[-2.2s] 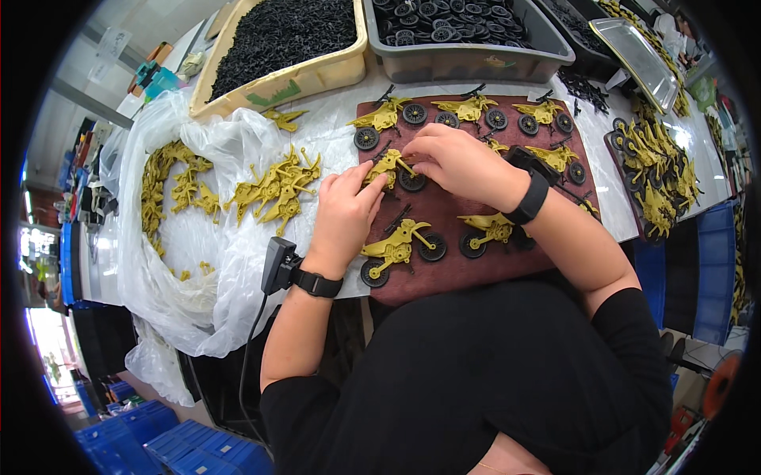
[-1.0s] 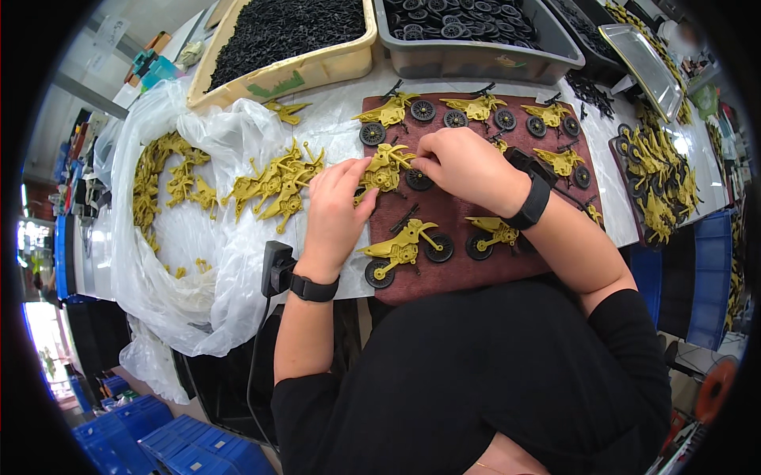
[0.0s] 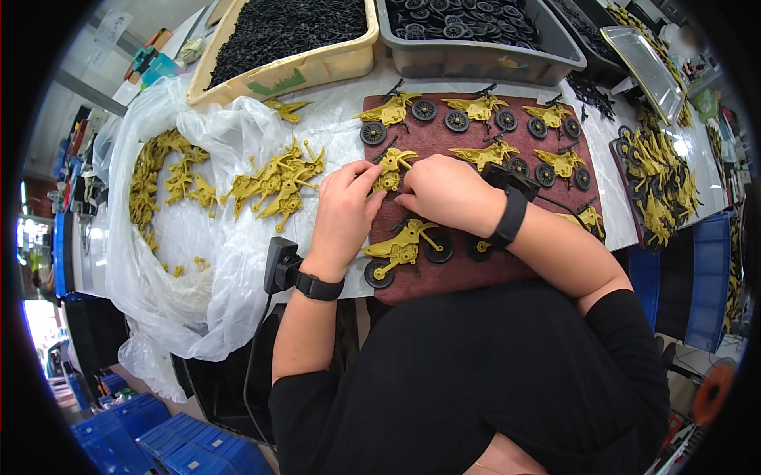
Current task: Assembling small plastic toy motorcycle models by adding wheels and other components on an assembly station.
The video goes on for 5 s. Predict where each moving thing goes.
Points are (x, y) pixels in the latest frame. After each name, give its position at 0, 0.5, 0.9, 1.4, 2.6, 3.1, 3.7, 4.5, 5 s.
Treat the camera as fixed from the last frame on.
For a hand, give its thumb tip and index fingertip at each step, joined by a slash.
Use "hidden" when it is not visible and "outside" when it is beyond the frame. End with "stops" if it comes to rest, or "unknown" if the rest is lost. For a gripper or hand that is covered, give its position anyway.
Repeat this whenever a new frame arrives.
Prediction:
yellow toy motorcycle with black wheels: (391, 175) (391, 176) (394, 172) (393, 172) (391, 161) (395, 165) (394, 171) (388, 167) (423, 194)
left hand: (379, 196)/(378, 169) (379, 195)/(379, 170) (383, 193)/(382, 170) (381, 194)/(383, 170) (377, 184)/(375, 157) (383, 191)/(382, 163) (380, 189)/(383, 168) (383, 191)/(377, 169) (403, 219)/(402, 196)
right hand: (404, 201)/(421, 197) (404, 203)/(421, 197) (422, 155)/(428, 149) (411, 160)/(408, 156) (407, 144)/(406, 144) (413, 148)/(412, 144) (403, 201)/(420, 197) (402, 190)/(410, 177) (432, 219)/(418, 175)

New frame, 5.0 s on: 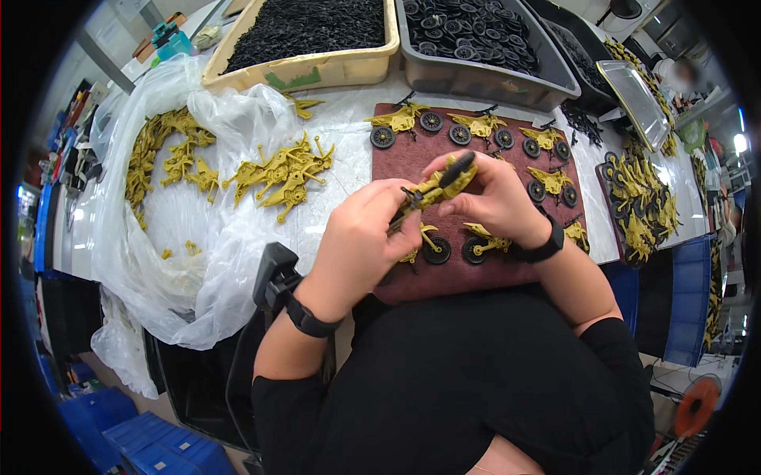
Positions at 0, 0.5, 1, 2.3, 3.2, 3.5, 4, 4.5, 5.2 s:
yellow toy motorcycle with black wheels: (435, 190) (459, 223) (418, 198) (419, 203) (401, 172) stops
yellow motorcycle body half: hidden hidden hidden hidden (281, 187) (304, 186) (442, 145) (492, 166) (484, 171)
left hand: (411, 215)/(413, 192) (447, 249)/(446, 215) (406, 223)/(423, 203) (415, 224)/(426, 195) (290, 207)/(276, 187) (313, 210)/(297, 195) (430, 164)/(435, 129) (477, 185)/(485, 161) (467, 188)/(472, 171)
right hand: (439, 215)/(428, 176) (457, 250)/(455, 211) (457, 192)/(436, 170) (437, 175)/(422, 200) (489, 164)/(487, 140) (527, 161)/(519, 142) (509, 152)/(504, 144) (527, 165)/(522, 158) (527, 170)/(523, 167)

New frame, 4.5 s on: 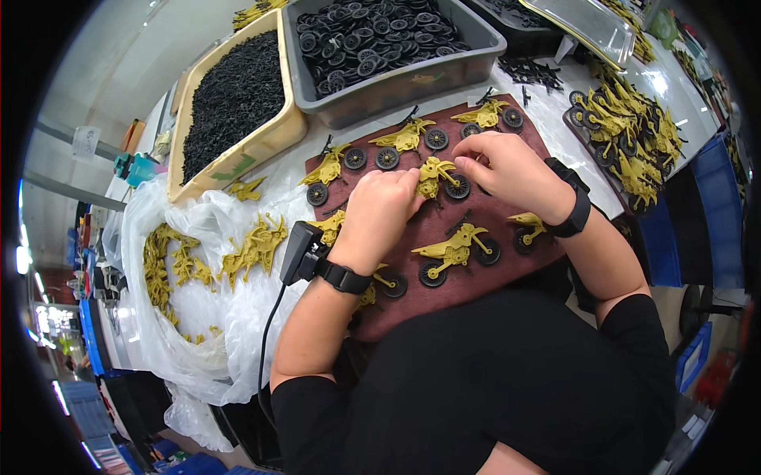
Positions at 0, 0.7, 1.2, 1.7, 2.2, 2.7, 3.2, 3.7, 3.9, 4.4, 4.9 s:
yellow toy motorcycle with black wheels: (432, 184) (430, 185) (432, 177) (449, 212) (444, 213) (420, 208) (414, 229) (413, 214) (413, 222) (395, 192) (413, 180)
left hand: (421, 202)/(419, 175) (416, 206)/(415, 186) (418, 202)/(414, 183) (446, 232)/(432, 207) (423, 234)/(428, 210) (409, 243)/(408, 215) (403, 247)/(392, 218) (426, 249)/(391, 193) (411, 244)/(411, 217) (382, 212)/(380, 194) (397, 194)/(389, 180)
right hand: (461, 163)/(457, 154) (463, 168)/(462, 164) (468, 174)/(435, 163) (457, 222)/(446, 195) (455, 213)/(440, 180) (449, 210)/(429, 188) (447, 223)/(423, 201) (436, 198)/(425, 199) (436, 200)/(424, 219) (462, 188)/(451, 190) (707, 342)/(694, 345)

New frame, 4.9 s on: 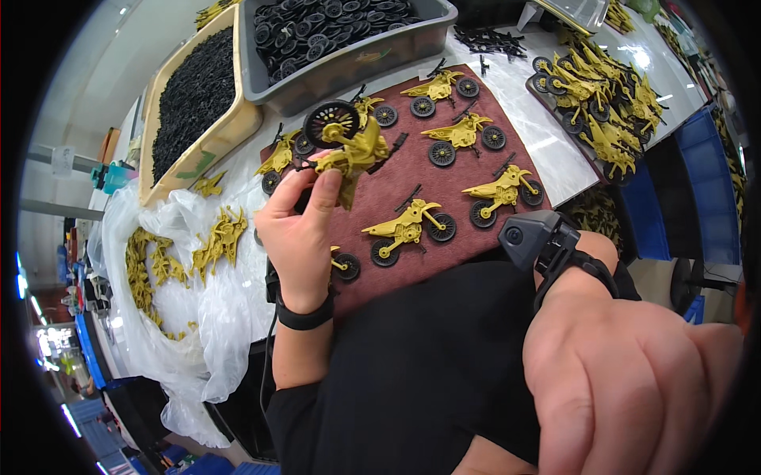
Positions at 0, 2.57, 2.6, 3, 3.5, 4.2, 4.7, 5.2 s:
yellow toy motorcycle with black wheels: (348, 158) (395, 208) (396, 206) (394, 209) (365, 192) (376, 180) (370, 174) (370, 174)
yellow motorcycle body half: hidden hidden hidden hidden hidden hidden (226, 229) (278, 169)
left hand: (333, 174)/(328, 161) (384, 225)/(374, 201) (383, 227)/(374, 203) (373, 224)/(368, 195) (387, 231)/(307, 169) (246, 231)/(234, 217) (235, 247)/(226, 239) (246, 199)/(247, 188)
right hand: (692, 367)/(667, 378) (401, 235)/(387, 183) (400, 233)/(387, 188) (401, 201)/(382, 169) (400, 183)/(383, 149) (379, 156)/(380, 130) (383, 156)/(381, 131) (383, 137)/(367, 115)

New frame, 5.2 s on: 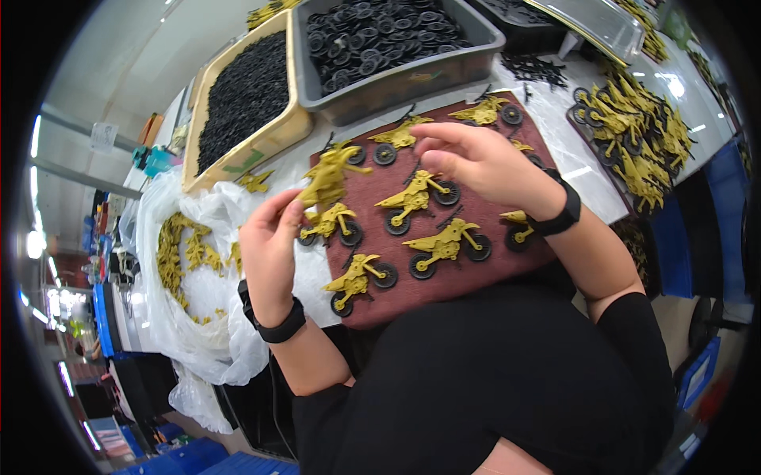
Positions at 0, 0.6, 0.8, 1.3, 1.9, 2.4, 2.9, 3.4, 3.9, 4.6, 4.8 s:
yellow toy motorcycle with black wheels: (522, 150) (522, 150) (521, 155) (517, 155) (553, 163) (553, 181) (552, 191) (526, 176) (501, 179) (471, 185) (493, 162)
yellow motorcycle body half: (327, 178) (504, 150) (503, 154) (501, 156) hidden hidden hidden hidden hidden hidden hidden
left hand: (294, 202)/(295, 192) (495, 169)/(493, 148) (493, 176)/(487, 162) (492, 175)/(488, 163) (507, 194)/(508, 171) (518, 219)/(528, 187) (512, 227)/(522, 195) (477, 211)/(501, 200) (473, 209)/(468, 170) (454, 206)/(449, 179) (361, 201)/(349, 180)
right hand: (427, 158)/(413, 136) (509, 148)/(511, 132) (507, 153)/(511, 137) (507, 154)/(517, 146) (526, 189)/(520, 160) (543, 220)/(529, 177) (535, 224)/(534, 187) (533, 190)/(505, 161) (511, 195)/(499, 166) (498, 190)/(486, 155) (525, 150)/(521, 133)

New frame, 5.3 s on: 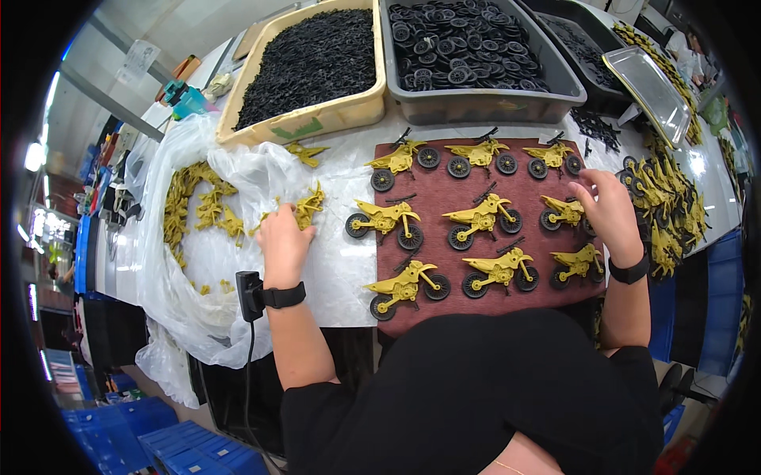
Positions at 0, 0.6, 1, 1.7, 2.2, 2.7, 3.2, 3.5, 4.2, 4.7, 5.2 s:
yellow toy motorcycle with black wheels: (398, 160) (398, 160) (404, 158) (405, 156) (409, 157) (413, 154) (429, 200) (432, 219) (438, 222) (451, 187) (471, 201)
yellow motorcycle body half: (300, 214) (349, 172) (402, 155) (403, 154) (407, 155) hidden hidden hidden hidden hidden hidden
left hand: (309, 230)/(290, 212) (357, 190)/(343, 154) (401, 173)/(395, 147) (398, 171)/(395, 147) (406, 177)/(404, 157) (395, 169)/(395, 154) (421, 219)/(415, 193) (425, 241)/(422, 209) (426, 250)/(417, 211) (427, 236)/(429, 200) (435, 249)/(444, 217)
right hand: (575, 189)/(585, 179) (439, 154)/(436, 141) (419, 155)/(422, 146) (430, 152)/(431, 147) (428, 154)/(430, 149) (434, 145)/(418, 118) (436, 224)/(427, 182) (439, 236)/(434, 200) (446, 236)/(437, 199) (466, 230)/(478, 208) (478, 246)/(483, 242)

